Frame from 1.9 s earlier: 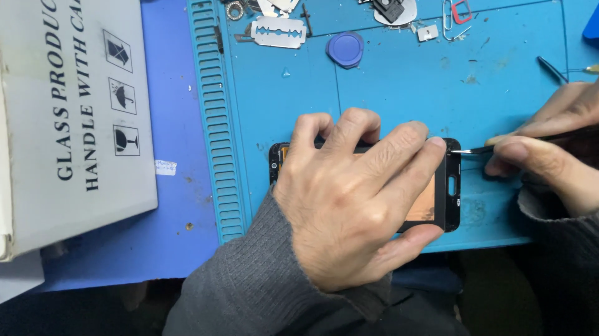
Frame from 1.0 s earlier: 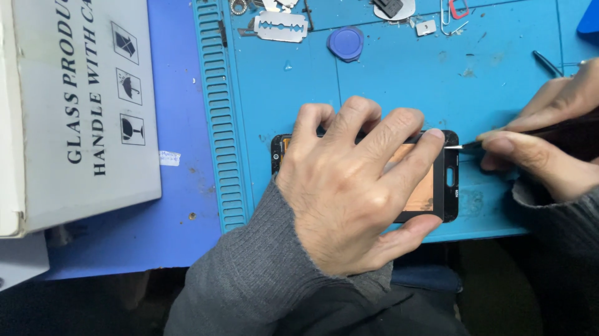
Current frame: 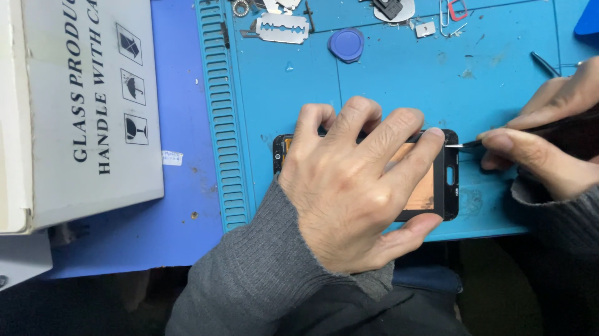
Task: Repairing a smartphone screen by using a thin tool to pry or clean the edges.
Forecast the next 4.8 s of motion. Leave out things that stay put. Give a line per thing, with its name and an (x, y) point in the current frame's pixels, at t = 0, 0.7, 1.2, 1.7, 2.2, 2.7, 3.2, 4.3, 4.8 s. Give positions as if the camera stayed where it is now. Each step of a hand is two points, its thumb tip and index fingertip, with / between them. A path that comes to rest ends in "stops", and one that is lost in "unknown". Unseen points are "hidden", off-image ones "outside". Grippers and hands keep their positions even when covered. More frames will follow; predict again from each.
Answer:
left hand: (438, 218)/(433, 132) (439, 217)/(436, 131) (441, 216)/(435, 133) (442, 215)/(433, 132) (446, 214)/(435, 130) (444, 216)/(433, 129) (445, 210)/(429, 125) (442, 207)/(431, 117) (442, 207)/(431, 117)
right hand: (482, 122)/(488, 147) (480, 113)/(499, 147) (480, 119)/(491, 140) (485, 117)/(494, 139) (479, 115)/(506, 136) (485, 118)/(495, 142) (496, 124)/(491, 133) (485, 133)/(484, 145) (484, 129)/(483, 141)

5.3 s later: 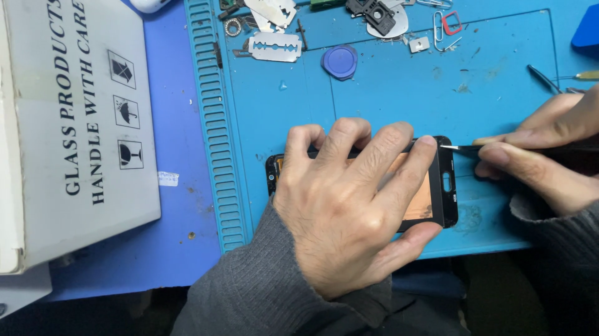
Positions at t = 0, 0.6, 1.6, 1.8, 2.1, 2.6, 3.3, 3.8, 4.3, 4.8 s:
right hand: (481, 140)/(484, 159) (483, 133)/(484, 145) (487, 136)/(487, 149) (480, 135)/(481, 152) (482, 133)/(485, 150) (481, 136)/(486, 155) (481, 129)/(487, 160) (478, 139)/(487, 157) (481, 130)/(489, 158) (481, 135)/(485, 155)

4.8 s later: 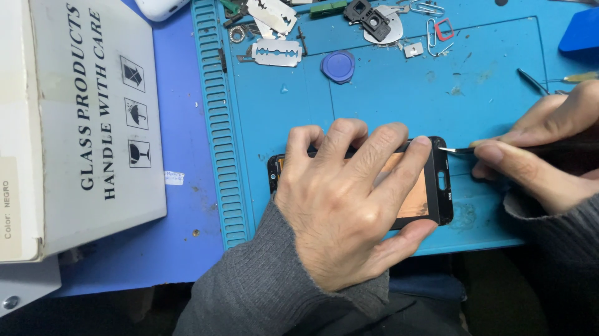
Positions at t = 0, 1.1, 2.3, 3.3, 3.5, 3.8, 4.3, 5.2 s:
right hand: (474, 136)/(479, 154) (476, 137)/(498, 160) (482, 152)/(490, 161) (478, 151)/(512, 157) (478, 152)/(498, 156) (478, 152)/(508, 152) (478, 147)/(480, 153) (476, 148)/(479, 152)

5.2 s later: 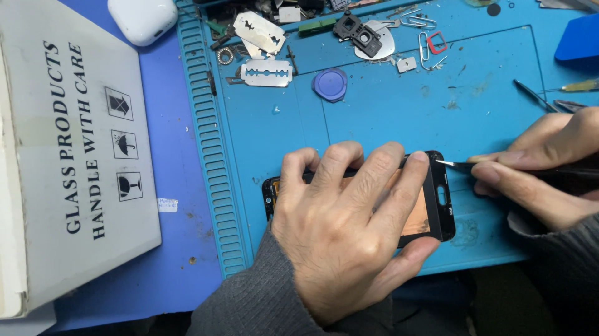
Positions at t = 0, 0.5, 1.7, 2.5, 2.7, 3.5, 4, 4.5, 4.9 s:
right hand: (475, 164)/(478, 168) (476, 167)/(484, 172) (479, 157)/(475, 166) (478, 161)/(486, 173) (478, 166)/(487, 173) (483, 157)/(492, 169) (482, 164)/(483, 170) (480, 164)/(478, 166) (482, 157)/(486, 171)

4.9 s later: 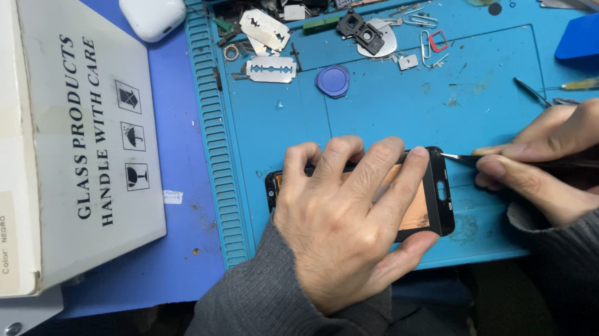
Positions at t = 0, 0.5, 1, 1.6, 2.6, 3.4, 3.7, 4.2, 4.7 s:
right hand: (481, 154)/(485, 168) (478, 163)/(478, 165) (479, 155)/(477, 161) (481, 157)/(492, 170) (486, 152)/(505, 171) (486, 147)/(490, 163) (484, 153)/(503, 163) (484, 151)/(490, 165) (482, 152)/(490, 163)

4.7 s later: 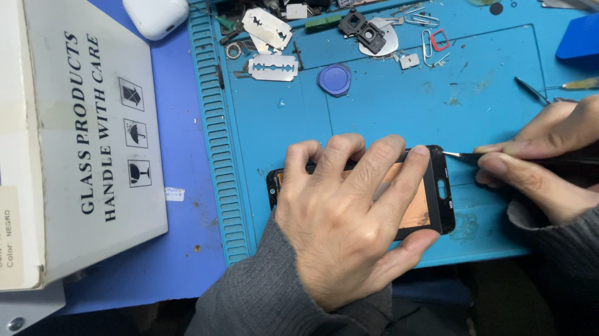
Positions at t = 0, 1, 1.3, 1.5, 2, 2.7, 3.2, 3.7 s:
right hand: (483, 151)/(490, 162) (478, 159)/(512, 160) (478, 155)/(507, 159) (477, 159)/(508, 161) (478, 153)/(494, 170) (480, 150)/(495, 164) (477, 164)/(510, 161) (490, 148)/(494, 161)

